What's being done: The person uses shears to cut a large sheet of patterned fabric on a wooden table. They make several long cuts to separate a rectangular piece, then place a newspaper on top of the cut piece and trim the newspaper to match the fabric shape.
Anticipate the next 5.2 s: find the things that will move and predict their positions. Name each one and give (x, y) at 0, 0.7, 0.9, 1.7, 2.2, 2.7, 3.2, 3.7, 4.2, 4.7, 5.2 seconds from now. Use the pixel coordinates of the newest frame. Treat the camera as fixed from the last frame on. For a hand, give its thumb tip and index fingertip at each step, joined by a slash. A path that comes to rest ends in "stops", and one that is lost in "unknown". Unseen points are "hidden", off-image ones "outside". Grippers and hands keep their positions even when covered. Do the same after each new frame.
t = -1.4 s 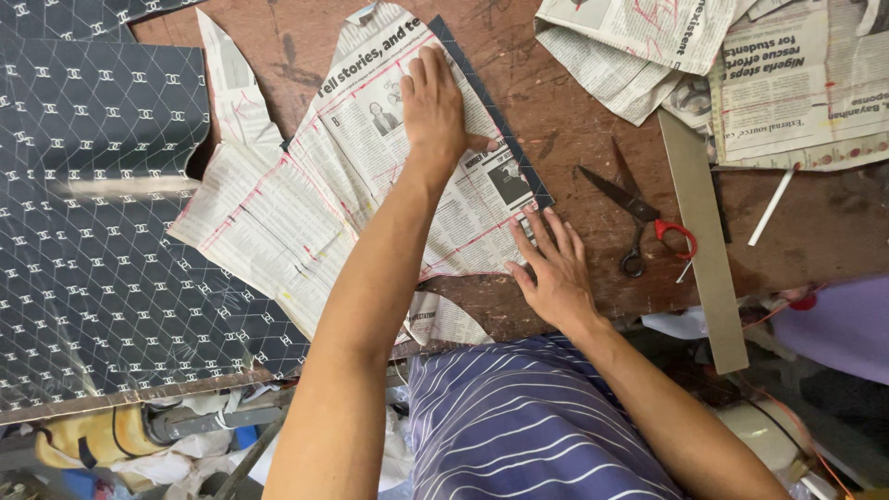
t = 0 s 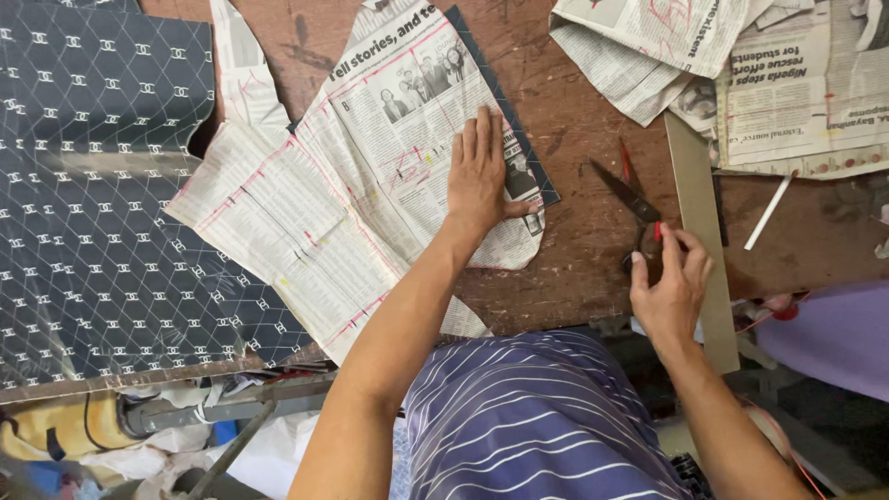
red-handled shears: (647, 218) (639, 240) (596, 269) (564, 268) (566, 266) (568, 262) (570, 253) (572, 247) (572, 238) (578, 208) (538, 127)
left hand: (536, 213)/(491, 114) (538, 219)/(491, 111) (538, 220)/(492, 110) (536, 220)/(492, 109) (538, 222)/(494, 109) (537, 219)/(492, 109) (537, 220)/(492, 109) (538, 219)/(493, 109) (538, 220)/(493, 109) (493, 137)/(498, 107) (499, 142)/(462, 42)
right hand: (635, 260)/(666, 227) (639, 291)/(655, 247) (603, 322)/(602, 284) (547, 316)/(555, 301) (545, 308)/(557, 294) (551, 304)/(561, 291) (554, 298)/(565, 284) (558, 291)/(570, 279) (561, 286)/(573, 275) (572, 260)/(582, 247) (540, 174)/(544, 165)

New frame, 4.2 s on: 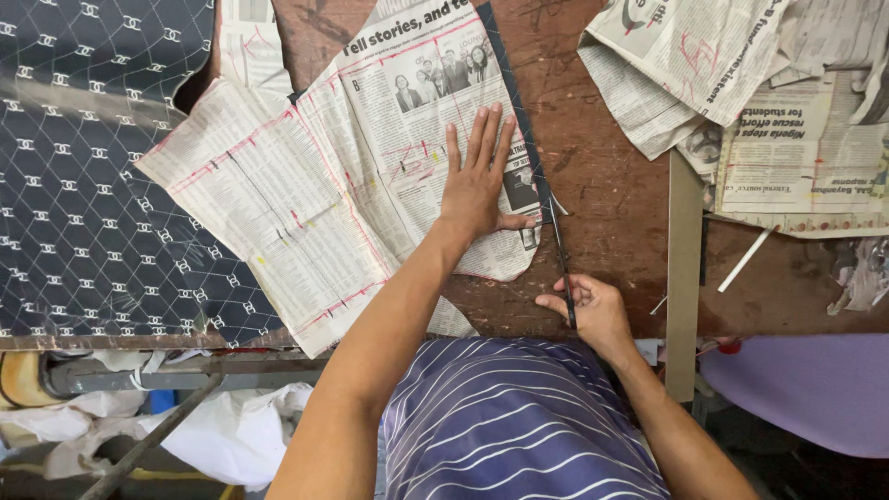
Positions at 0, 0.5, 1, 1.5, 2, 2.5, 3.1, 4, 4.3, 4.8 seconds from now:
red-handled shears: (561, 257) (571, 229) (547, 143) (534, 105) (532, 95) (533, 81) (565, 101) (644, 238) (628, 240) (625, 261)
newspaper sewing pattern with red markings: (353, 181) (353, 181) (353, 181) (353, 181) (353, 181) (353, 181) (353, 181) (353, 181) (341, 136) outside
left hand: (531, 235)/(506, 116) (499, 144)/(509, 114) (505, 151)/(485, 42) (505, 157)/(480, 37) (508, 157)/(482, 37) (507, 156)/(480, 36) (521, 101)/(484, 14) (443, 212)/(377, 165) (302, 157)/(249, 101) outside
right hand: (542, 302)/(554, 292) (556, 278)/(567, 267) (541, 190)/(545, 181) (524, 156)/(537, 147) (525, 149)/(536, 139) (526, 139)/(541, 130) (557, 168)/(563, 159) (609, 279)/(654, 266) (609, 271)/(650, 243) (518, 247)/(537, 217)

